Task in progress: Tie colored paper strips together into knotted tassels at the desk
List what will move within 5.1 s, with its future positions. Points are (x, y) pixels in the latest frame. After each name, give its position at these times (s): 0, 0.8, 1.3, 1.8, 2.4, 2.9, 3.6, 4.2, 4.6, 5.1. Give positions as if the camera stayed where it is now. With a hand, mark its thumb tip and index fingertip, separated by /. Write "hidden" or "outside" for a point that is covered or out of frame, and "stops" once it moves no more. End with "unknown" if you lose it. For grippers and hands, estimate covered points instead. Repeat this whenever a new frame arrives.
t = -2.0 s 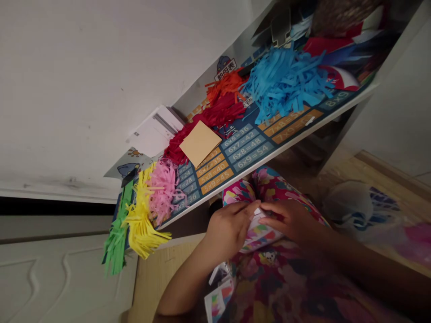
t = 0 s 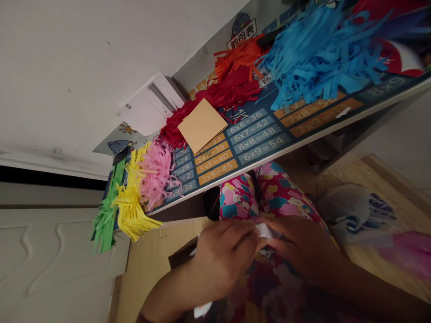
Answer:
white packet with colorful garland picture: (263, 234) (263, 237) (260, 239) (261, 239) (266, 243) (264, 241) (250, 228) (244, 217) (238, 227) (236, 230)
left hand: (262, 247)/(262, 238) (257, 257)/(273, 239) (258, 257)/(271, 239) (258, 254)/(269, 241) (258, 253)/(267, 245) (256, 253)/(264, 242) (236, 217)/(235, 208) (226, 196)/(229, 193) (227, 202)/(231, 200) (226, 237)/(227, 226)
right hand: (270, 237)/(257, 222) (273, 245)/(259, 233) (274, 243)/(258, 233) (272, 247)/(257, 231) (274, 244)/(256, 226) (277, 237)/(260, 231) (267, 200)/(263, 195) (256, 184)/(255, 180) (223, 131)/(225, 131) (192, 105)/(202, 109)

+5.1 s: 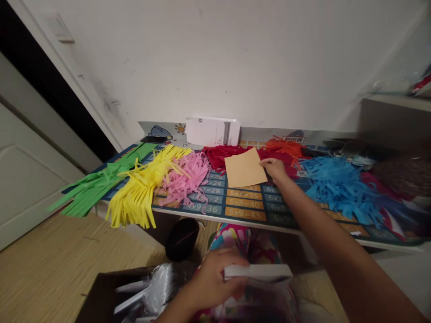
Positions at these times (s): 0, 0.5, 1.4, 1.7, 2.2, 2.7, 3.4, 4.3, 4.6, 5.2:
white packet with colorful garland picture: (259, 278) (262, 319) (262, 304) (255, 300) (248, 282) (253, 280) (259, 281) (280, 281) (276, 278) (278, 278)
thin stack of tan cards: (245, 169) (273, 248) (248, 255) (251, 253) (253, 174) (255, 178) stops
left hand: (246, 280)/(249, 269) (243, 320)/(242, 295) (246, 299)/(240, 282) (238, 286)/(232, 274) (226, 270)/(227, 258) (244, 270)/(246, 250) (249, 275)/(258, 266) (258, 277)/(272, 268) (263, 284)/(275, 272) (264, 287)/(279, 272)
right hand: (258, 155)/(260, 161) (285, 226)/(285, 228) (271, 251)/(265, 257) (305, 234)/(301, 206) (284, 162)/(312, 149) (261, 259)/(275, 217) (264, 270)/(277, 227) (309, 316)/(293, 305) (277, 283)/(273, 286) (280, 276)/(273, 281)

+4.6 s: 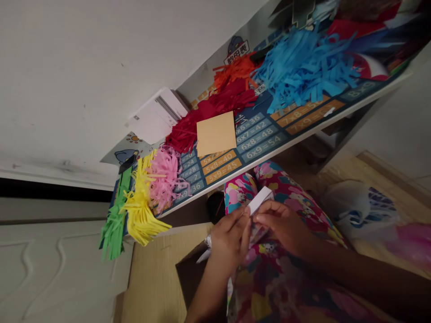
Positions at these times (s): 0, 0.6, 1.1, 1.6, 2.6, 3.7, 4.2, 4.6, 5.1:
white packet with colorful garland picture: (256, 212) (258, 211) (256, 209) (257, 209) (256, 224) (253, 221) (248, 227) (211, 259) outside
left hand: (247, 223)/(252, 210) (249, 224)/(255, 207) (248, 225)/(256, 209) (249, 225)/(255, 210) (247, 230)/(241, 216) (222, 214)/(223, 201) (198, 217)/(206, 205) (172, 255)/(180, 236) (159, 322)/(164, 318)
right hand: (256, 216)/(259, 218) (257, 209)/(260, 213) (254, 206)/(258, 210) (256, 210)/(260, 211) (257, 221)/(253, 213) (249, 194)/(250, 191) (240, 196)/(238, 182) (222, 213)/(221, 201) unknown

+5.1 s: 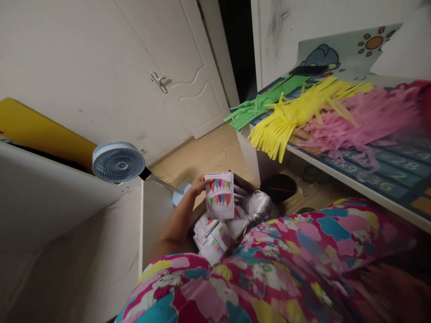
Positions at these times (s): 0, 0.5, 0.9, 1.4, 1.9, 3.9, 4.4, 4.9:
white packet with colorful garland picture: (220, 196) (231, 210) hidden hidden hidden hidden hidden hidden
left hand: (216, 175)/(217, 176) (226, 191)/(225, 191) (299, 195)/(300, 199) unknown

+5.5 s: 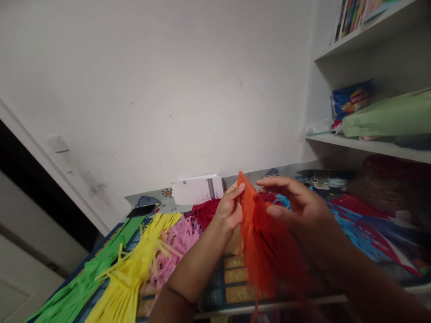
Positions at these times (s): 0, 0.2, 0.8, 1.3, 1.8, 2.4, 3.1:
bunch of orange fringed paper: (261, 233) (256, 234) (256, 236) (257, 236) (259, 234) (263, 223) (290, 238)
left hand: (247, 185)/(244, 185) (246, 186)/(245, 186) (244, 188)/(245, 186) (245, 186)/(243, 187) (246, 187)/(242, 187) (249, 188)/(243, 187) (278, 208)/(270, 210)
right hand: (263, 204)/(260, 185) (257, 207)/(255, 187) (257, 208)/(254, 194) (256, 207)/(253, 192) (265, 201)/(263, 197) (277, 200)/(273, 204) (304, 221)/(297, 220)

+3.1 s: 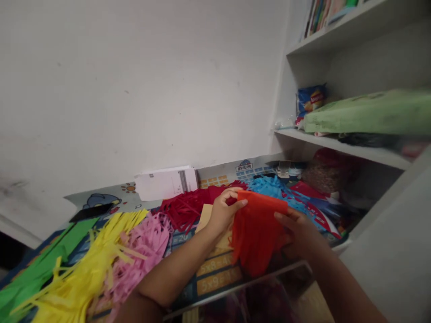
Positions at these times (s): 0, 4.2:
bunch of orange fringed paper: (258, 228) (287, 253)
left hand: (248, 200)/(241, 202) (260, 236)/(273, 228)
right hand: (271, 211)/(264, 210) (306, 216)/(289, 217)

